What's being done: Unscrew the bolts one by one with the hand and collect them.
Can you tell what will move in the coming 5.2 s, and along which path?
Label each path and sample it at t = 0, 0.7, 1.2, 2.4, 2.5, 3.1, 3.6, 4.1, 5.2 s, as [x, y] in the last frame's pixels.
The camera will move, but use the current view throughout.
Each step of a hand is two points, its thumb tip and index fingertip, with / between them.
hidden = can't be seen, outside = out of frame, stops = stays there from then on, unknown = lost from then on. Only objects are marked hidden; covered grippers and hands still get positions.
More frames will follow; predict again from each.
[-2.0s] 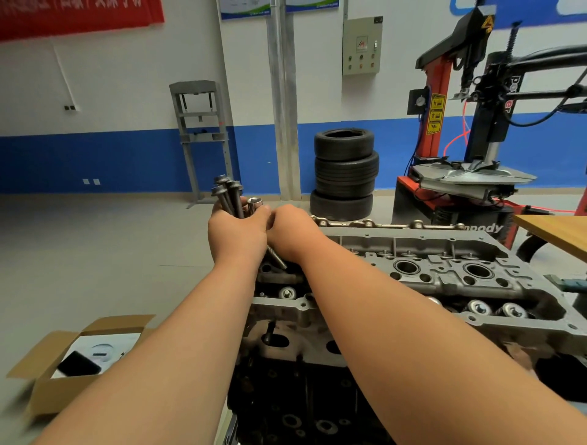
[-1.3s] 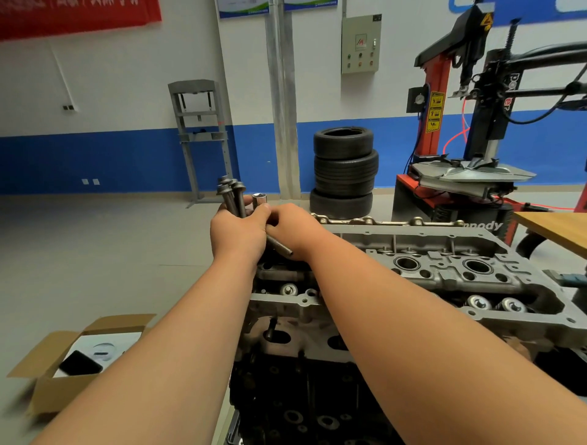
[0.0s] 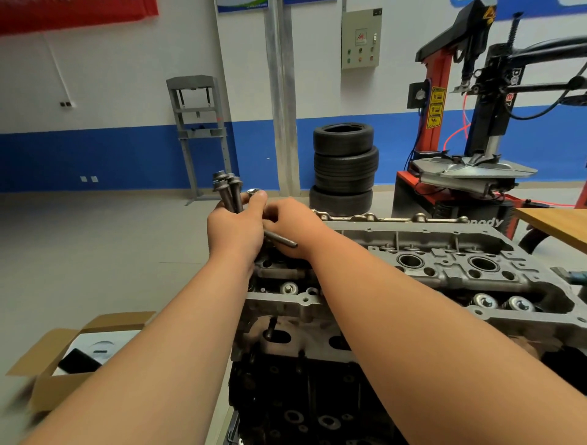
right hand: [257, 222]/[258, 226] [256, 220]/[261, 226] [256, 219]/[254, 225] [254, 218]/[252, 220] [258, 218]/[261, 225] [260, 216]/[253, 223] [260, 217]/[253, 218] [260, 216]/[256, 219] [260, 215]/[252, 211]

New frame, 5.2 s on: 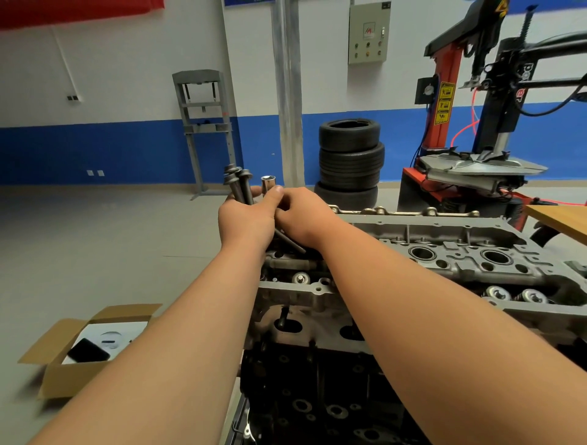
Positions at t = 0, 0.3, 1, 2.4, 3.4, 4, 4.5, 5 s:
bunch of long steel bolts: [240, 188] [239, 187] [243, 186] [243, 187] [234, 187] [215, 197] stops
chrome socket with black bit: [268, 185] [266, 185] [265, 185] [265, 182] [269, 180] [266, 193] [268, 190] [271, 219]
left hand: [277, 185]/[266, 188] [277, 185]/[266, 189] [279, 181]/[267, 189] [274, 180]/[264, 186] [269, 177]/[258, 189] [231, 183]/[236, 205] [233, 186]/[238, 203] [240, 193]/[237, 207]
right hand: [271, 206]/[263, 203] [271, 205]/[273, 212] [271, 206]/[270, 211] [268, 206]/[264, 207] [268, 207]/[264, 212] [253, 214]/[269, 220] [262, 209]/[264, 211] [267, 224]/[285, 237]

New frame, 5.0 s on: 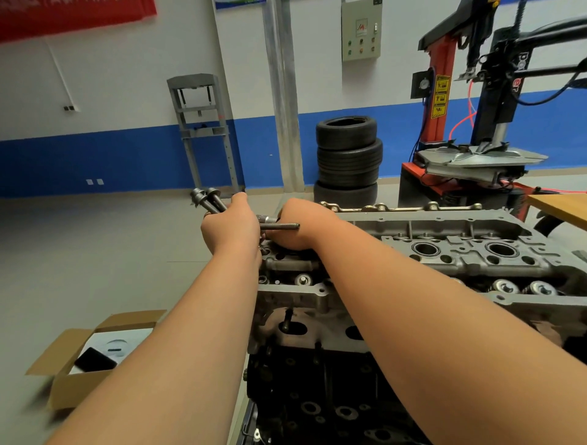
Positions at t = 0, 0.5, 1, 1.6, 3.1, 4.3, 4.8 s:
bunch of long steel bolts: [212, 203] [225, 196] [225, 190] [130, 239] [203, 211] [196, 259] [186, 270]
chrome socket with black bit: [271, 220] [290, 168] [285, 163] [264, 229] [244, 236] stops
left hand: [239, 196]/[236, 210] [255, 203]/[251, 198] [245, 183]/[243, 195] [150, 218]/[157, 231] [228, 198]/[231, 214] [227, 258]/[210, 240] [223, 263]/[196, 241]
right hand: [267, 226]/[286, 238] [270, 178]/[283, 194] [274, 166]/[277, 179] [255, 204]/[245, 220] [226, 204]/[229, 226] [227, 202]/[233, 219] [232, 200]/[235, 219]

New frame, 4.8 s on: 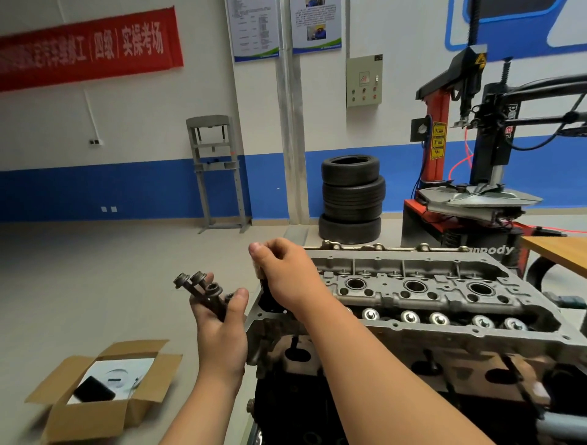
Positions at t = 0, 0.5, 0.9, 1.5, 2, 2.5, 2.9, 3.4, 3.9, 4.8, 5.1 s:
bunch of long steel bolts: [209, 298] [209, 303] [231, 286] [238, 283] [236, 284] stops
left hand: [240, 293]/[218, 273] [225, 289]/[216, 273] [268, 289]/[247, 266] [265, 304]/[258, 287] [265, 301]/[255, 283] [265, 301]/[254, 279] [267, 302]/[256, 288] [264, 300]/[252, 280] [265, 299]/[255, 288] [264, 300]/[253, 280] [265, 300]/[256, 284]
right hand: [251, 240]/[252, 255] [242, 244]/[248, 253] [265, 237]/[255, 246] [266, 237]/[251, 253] [249, 245]/[251, 241] [249, 246]/[255, 251] [264, 241]/[250, 250] [262, 237]/[251, 244] [263, 235]/[249, 253] [243, 246]/[256, 251] [254, 240]/[251, 247]

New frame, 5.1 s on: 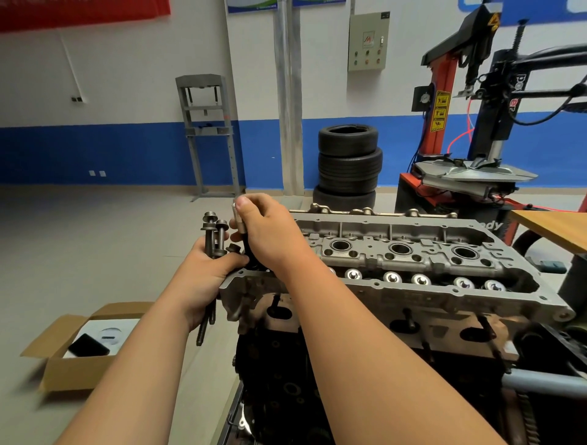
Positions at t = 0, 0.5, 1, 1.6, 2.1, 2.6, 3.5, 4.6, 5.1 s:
right hand: [236, 195]/[233, 204] [229, 200]/[237, 209] [243, 192]/[237, 217] [242, 190]/[235, 218] [226, 191]/[239, 192] [237, 204]/[249, 206] [207, 199]/[244, 192] [221, 192]/[223, 189] [218, 206]/[248, 198]

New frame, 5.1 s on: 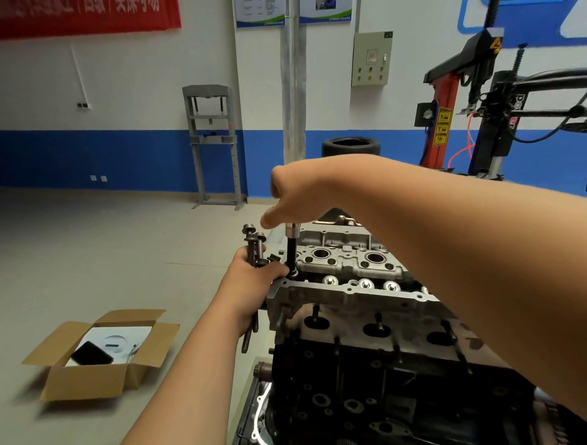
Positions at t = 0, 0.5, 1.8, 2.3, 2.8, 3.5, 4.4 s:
chrome socket with black bit: [293, 232] [290, 231] [286, 230] [285, 231] [301, 302] hidden hidden
left hand: [287, 265]/[272, 247] [286, 265]/[272, 250] [286, 264]/[270, 248] [286, 263]/[269, 247] [283, 263]/[271, 249] [282, 272]/[267, 258] [281, 263]/[266, 251]
right hand: [264, 218]/[290, 211] [262, 211]/[306, 212] [261, 203]/[269, 187] [262, 207]/[281, 194] [261, 244]/[268, 240] [284, 270]/[289, 260] [297, 278]/[292, 281]

